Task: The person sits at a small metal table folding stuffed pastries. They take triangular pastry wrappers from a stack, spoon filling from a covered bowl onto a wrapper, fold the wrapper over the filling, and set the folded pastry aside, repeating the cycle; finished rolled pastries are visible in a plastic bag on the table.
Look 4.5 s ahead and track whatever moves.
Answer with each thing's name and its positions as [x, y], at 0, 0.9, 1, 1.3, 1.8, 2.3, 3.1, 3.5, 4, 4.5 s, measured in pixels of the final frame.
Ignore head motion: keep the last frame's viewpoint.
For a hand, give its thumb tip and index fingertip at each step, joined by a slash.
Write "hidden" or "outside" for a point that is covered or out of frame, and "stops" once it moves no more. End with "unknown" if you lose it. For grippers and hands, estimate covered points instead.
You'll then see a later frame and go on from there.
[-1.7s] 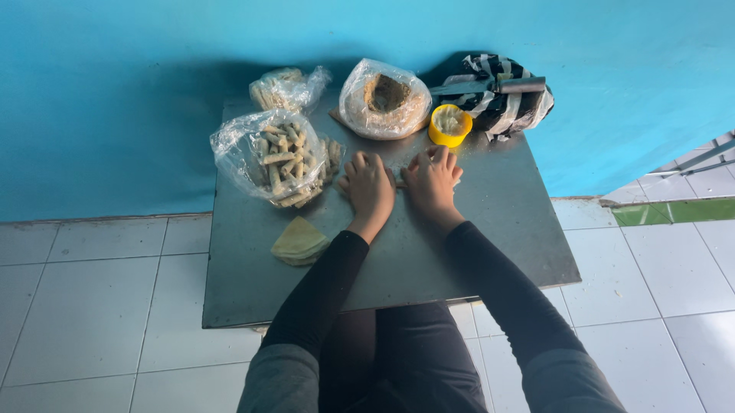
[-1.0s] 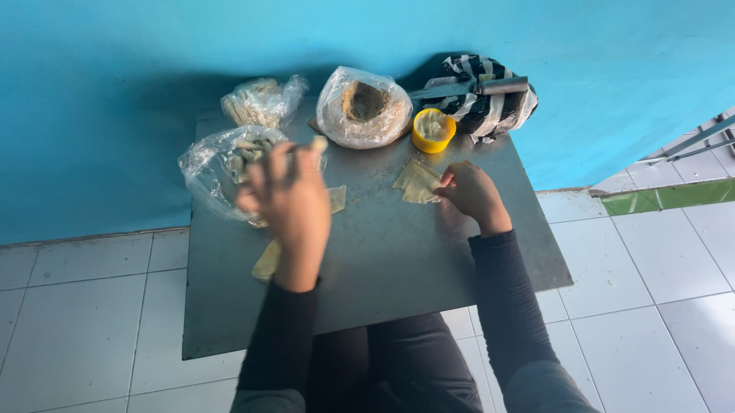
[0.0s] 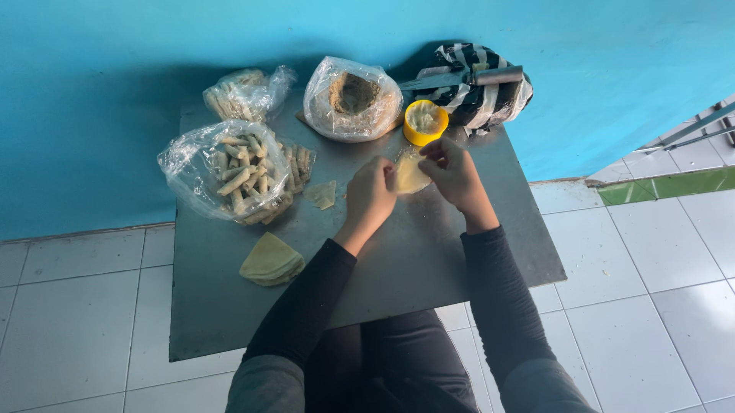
pale pastry wrapper: [410, 176] [368, 179] [371, 199] stops
small spoon: hidden hidden hidden hidden hidden hidden [368, 91] [388, 94] [401, 184] [382, 218]
left hand: [394, 171]/[391, 169] [356, 181]/[344, 167] [360, 194]/[350, 182] [364, 197]/[355, 186] [365, 198]/[351, 187] [361, 199]/[355, 189] [367, 203]/[359, 189] [364, 204]/[356, 188] [359, 200]/[354, 186] [353, 195]/[350, 185]
right hand: [422, 163]/[424, 154] [379, 176]/[379, 171] [388, 196]/[389, 190] [445, 172]/[433, 170] [430, 154]/[428, 138] [363, 131]/[362, 107] [373, 82]/[374, 80] [418, 84]/[407, 88] [429, 175]/[418, 179] [398, 234]/[388, 224]

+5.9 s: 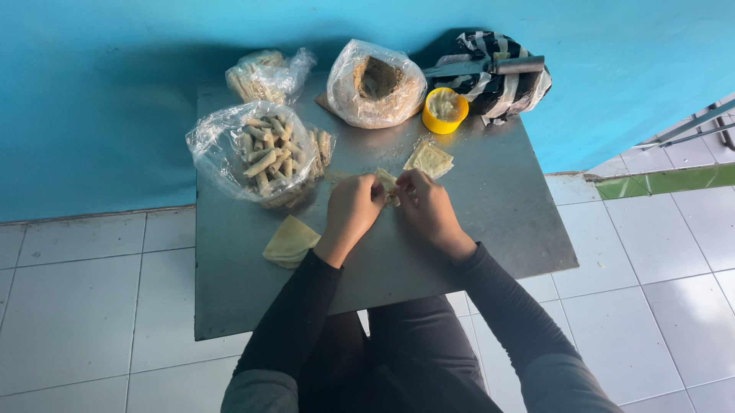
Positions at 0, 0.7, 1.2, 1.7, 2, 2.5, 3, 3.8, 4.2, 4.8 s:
pale pastry wrapper: [388, 187] [383, 182] [383, 179] [381, 180] [380, 178] [378, 182] [374, 174] [258, 147] stops
pale pastry wrapper: hidden hidden hidden hidden hidden hidden [429, 159] [420, 156] [397, 177] [398, 188]
left hand: [383, 190]/[378, 191] [381, 183]/[377, 181] [378, 184]/[373, 184] [375, 185]/[374, 184] [375, 179]/[373, 178] [372, 186]/[364, 181] [380, 179]/[371, 172] [344, 175]/[350, 168] [337, 183]/[342, 172] [393, 189]/[385, 183]
right hand: [401, 190]/[402, 183] [385, 190]/[391, 184] [392, 185]/[391, 176] [389, 186]/[391, 178] [386, 180]/[390, 173] [387, 176]/[393, 171] [442, 139]/[449, 135] [421, 167]/[425, 163] [398, 179]/[400, 175] [402, 179]/[399, 169]

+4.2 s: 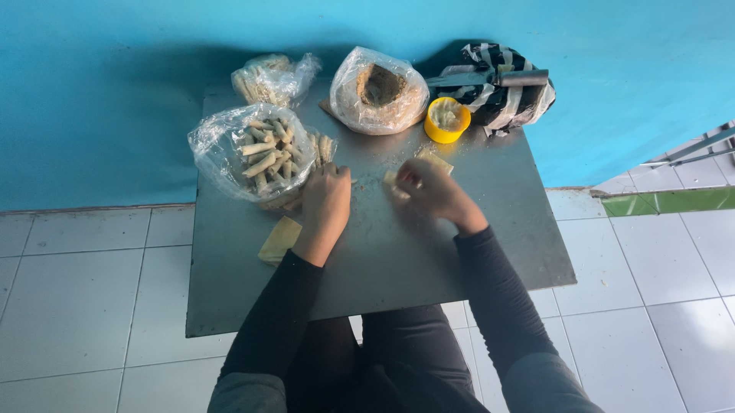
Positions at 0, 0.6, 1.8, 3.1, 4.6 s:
left hand: [337, 188]/[342, 177] [392, 196]/[385, 189] [385, 199]/[374, 195] [382, 212]/[370, 198] [381, 203]/[368, 203]
right hand: [398, 186]/[400, 183] [403, 186]/[400, 176] [379, 125]/[375, 105] [454, 157]/[441, 161] [411, 166]/[416, 159]

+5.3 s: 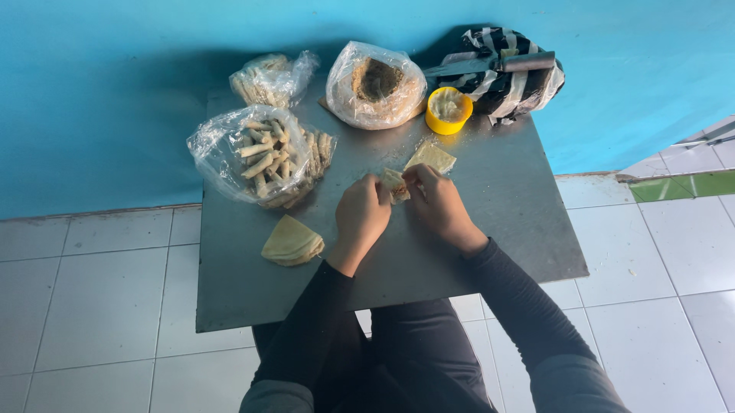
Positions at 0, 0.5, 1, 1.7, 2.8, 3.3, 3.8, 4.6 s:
pale pastry wrapper: [395, 186] [393, 184] [395, 184] [397, 182] [395, 183] [388, 176] [394, 190] [386, 162]
left hand: [384, 187]/[379, 187] [389, 186]/[385, 177] [398, 203]/[390, 192] [401, 185]/[392, 182] [389, 185]/[388, 184] [390, 174]/[383, 173] [390, 192]/[383, 190] [391, 161]/[380, 158]
right hand: [411, 185]/[409, 175] [403, 185]/[399, 176] [401, 185]/[398, 181] [402, 185]/[397, 178] [403, 187]/[401, 178] [395, 175]/[397, 165] [396, 193]/[406, 185] [417, 173]/[422, 160]

